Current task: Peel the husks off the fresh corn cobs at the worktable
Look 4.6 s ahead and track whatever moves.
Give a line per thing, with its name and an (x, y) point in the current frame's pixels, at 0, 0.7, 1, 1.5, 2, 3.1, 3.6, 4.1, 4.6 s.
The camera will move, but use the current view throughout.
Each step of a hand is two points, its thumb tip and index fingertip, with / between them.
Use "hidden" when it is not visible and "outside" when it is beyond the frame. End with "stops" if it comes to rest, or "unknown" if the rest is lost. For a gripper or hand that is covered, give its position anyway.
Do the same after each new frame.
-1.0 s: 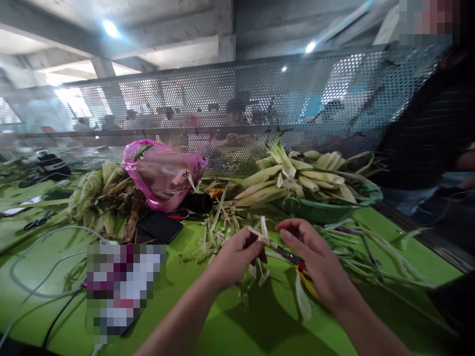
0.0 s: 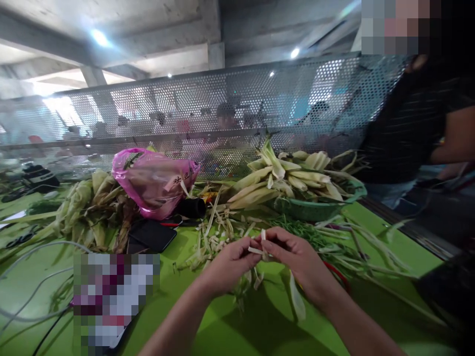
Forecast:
knotted bunch of corn husk strips: (260, 255) (259, 251) (254, 251) (253, 260) (257, 267) (251, 259) (255, 259) (252, 256) (249, 253)
left hand: (265, 253)/(264, 256) (262, 249)/(260, 253) (260, 245)/(256, 250) (257, 261)/(256, 263) (267, 262)/(265, 270) (260, 246)/(253, 253) (267, 251)/(258, 264) (257, 241)/(256, 249) (252, 235)/(247, 240)
right hand: (263, 238)/(260, 241) (272, 229)/(266, 233) (259, 240)/(265, 247) (258, 249)/(256, 251) (260, 244)/(263, 252) (260, 239)/(264, 249) (261, 239)/(265, 246) (258, 239)/(262, 246) (248, 249)/(257, 251)

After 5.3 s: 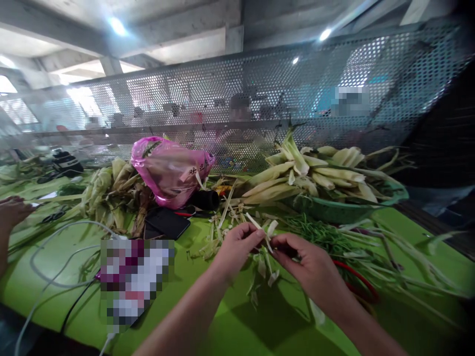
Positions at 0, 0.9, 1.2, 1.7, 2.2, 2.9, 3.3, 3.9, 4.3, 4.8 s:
knotted bunch of corn husk strips: (265, 249) (274, 259) (274, 262) (278, 261) (266, 256) (278, 263) (274, 260) (283, 257) (280, 249) (284, 256)
left hand: (267, 230)/(262, 239) (284, 250)/(278, 255) (284, 258)/(286, 260) (291, 251)/(283, 258) (271, 237)/(269, 244) (281, 249)/(283, 250) (274, 251)/(279, 254) (286, 258)/(273, 253) (277, 235)/(282, 247) (289, 255)/(283, 261)
right hand: (273, 250)/(271, 250) (286, 238)/(291, 248) (279, 241)/(282, 244) (285, 232)/(283, 237) (279, 247)/(274, 247) (281, 238)/(284, 243) (276, 245)/(277, 237) (288, 235)/(292, 240) (294, 231)/(297, 232) (290, 235)/(294, 238)

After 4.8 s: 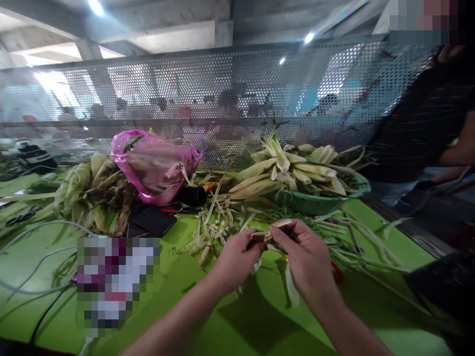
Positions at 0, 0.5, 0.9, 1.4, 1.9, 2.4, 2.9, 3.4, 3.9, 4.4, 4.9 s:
knotted bunch of corn husk strips: (265, 245) (260, 241) (256, 244) (261, 243) (256, 249) (242, 237) (240, 237) (244, 236) (243, 240) (242, 240) (246, 241)
left hand: (269, 245)/(264, 250) (258, 232)/(260, 232) (256, 228)/(250, 236) (268, 242)/(259, 239) (266, 241)/(263, 241) (241, 216)/(236, 222) (241, 220)/(234, 226) (248, 222)/(240, 227) (244, 224)/(237, 230) (247, 224)/(238, 230) (250, 223)/(244, 229)
right hand: (270, 226)/(274, 229) (268, 226)/(272, 229) (266, 230)/(267, 231) (268, 228)/(270, 229) (260, 232)/(264, 234) (243, 239)/(249, 231) (252, 241)/(246, 241) (246, 235)/(244, 233) (246, 240)/(247, 237) (248, 239)/(246, 236) (245, 238)/(249, 241)

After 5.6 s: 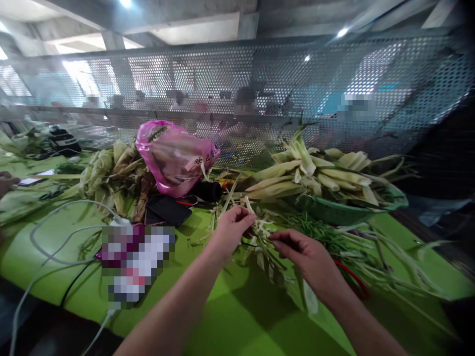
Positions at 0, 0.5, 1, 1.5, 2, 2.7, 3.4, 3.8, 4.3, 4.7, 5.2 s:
knotted bunch of corn husk strips: (260, 237) (269, 249) (264, 238) (270, 242) (259, 240) (260, 239) (262, 249) stops
long tapered corn husk strip: (229, 199) (229, 199) (229, 199) (229, 199) (231, 192) (234, 198) (273, 201) (300, 218) (302, 215) (294, 210) (253, 201)
left hand: (259, 215)/(252, 222) (269, 253)/(267, 258) (277, 264)/(277, 270) (269, 229)/(270, 239) (234, 211)/(235, 209) (225, 209)/(228, 208) (255, 222)/(249, 224) (261, 232)/(263, 223) (275, 238)/(275, 238) (278, 242)/(276, 245) (262, 222)/(254, 223)
right hand: (272, 241)/(269, 238) (285, 228)/(277, 228) (277, 216)/(273, 217) (278, 226)/(275, 222) (283, 228)/(279, 220) (281, 226)/(275, 223) (280, 222)/(274, 216) (307, 211)/(301, 214) (291, 217)/(289, 222) (281, 225)/(281, 223) (272, 237)/(266, 233)

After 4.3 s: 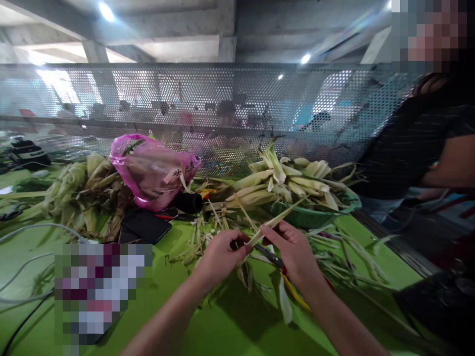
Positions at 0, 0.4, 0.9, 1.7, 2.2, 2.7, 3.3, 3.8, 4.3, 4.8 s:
scissors with red and yellow handles: (284, 270) (284, 270) (284, 270) (284, 270) (284, 270) (284, 270) (299, 262) (275, 264) (248, 266) (256, 264)
long tapered corn husk strip: (273, 222) (266, 218) (226, 211) (227, 210) (225, 209) (202, 225) (191, 226) (184, 225) (180, 228) (184, 229)
left hand: (250, 247)/(251, 246) (252, 251)/(251, 254) (237, 232)/(230, 233) (241, 233)/(233, 236) (238, 232)/(234, 235) (239, 236)/(233, 235) (228, 225)/(222, 226) (221, 221)/(217, 222) (220, 221)/(215, 224) (226, 224)/(222, 226)
right hand: (261, 225)/(261, 230) (253, 233)/(254, 232) (245, 247)/(240, 243) (239, 244)/(244, 243) (242, 245)/(243, 239) (279, 256)/(273, 246) (308, 278)/(297, 253) unknown

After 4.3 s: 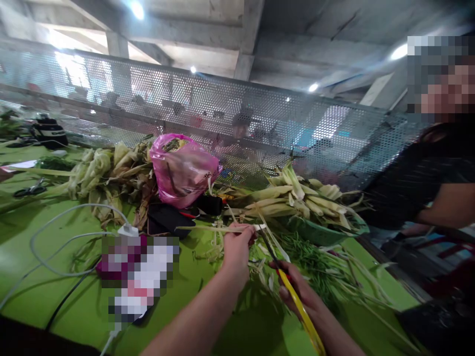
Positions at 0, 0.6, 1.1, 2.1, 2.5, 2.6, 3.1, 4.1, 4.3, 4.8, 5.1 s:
scissors with red and yellow handles: (282, 272) (288, 272) (307, 287) stops
long tapered corn husk strip: (221, 228) (224, 230) (251, 227) (270, 227) (272, 229) (271, 228) (287, 230) (272, 225) (290, 232) (296, 241) (269, 226)
left hand: (256, 227)/(249, 230) (262, 231)/(255, 232) (270, 248)/(267, 235) (285, 258)/(278, 250) (285, 260)/(276, 251) (288, 259)/(276, 251) (291, 265)/(285, 257) (282, 262)/(285, 262) (281, 260)/(284, 262) (284, 264)/(286, 263) (287, 261)/(281, 261)
right hand: (275, 281)/(268, 264) (279, 274)/(275, 265) (303, 273)/(294, 264) (285, 259)/(285, 260) (287, 261)/(285, 258) (287, 263)/(285, 260) (288, 259)/(288, 261) (286, 261)/(285, 263) (285, 260)/(283, 261) (287, 260)/(286, 260) (288, 263)/(285, 262)

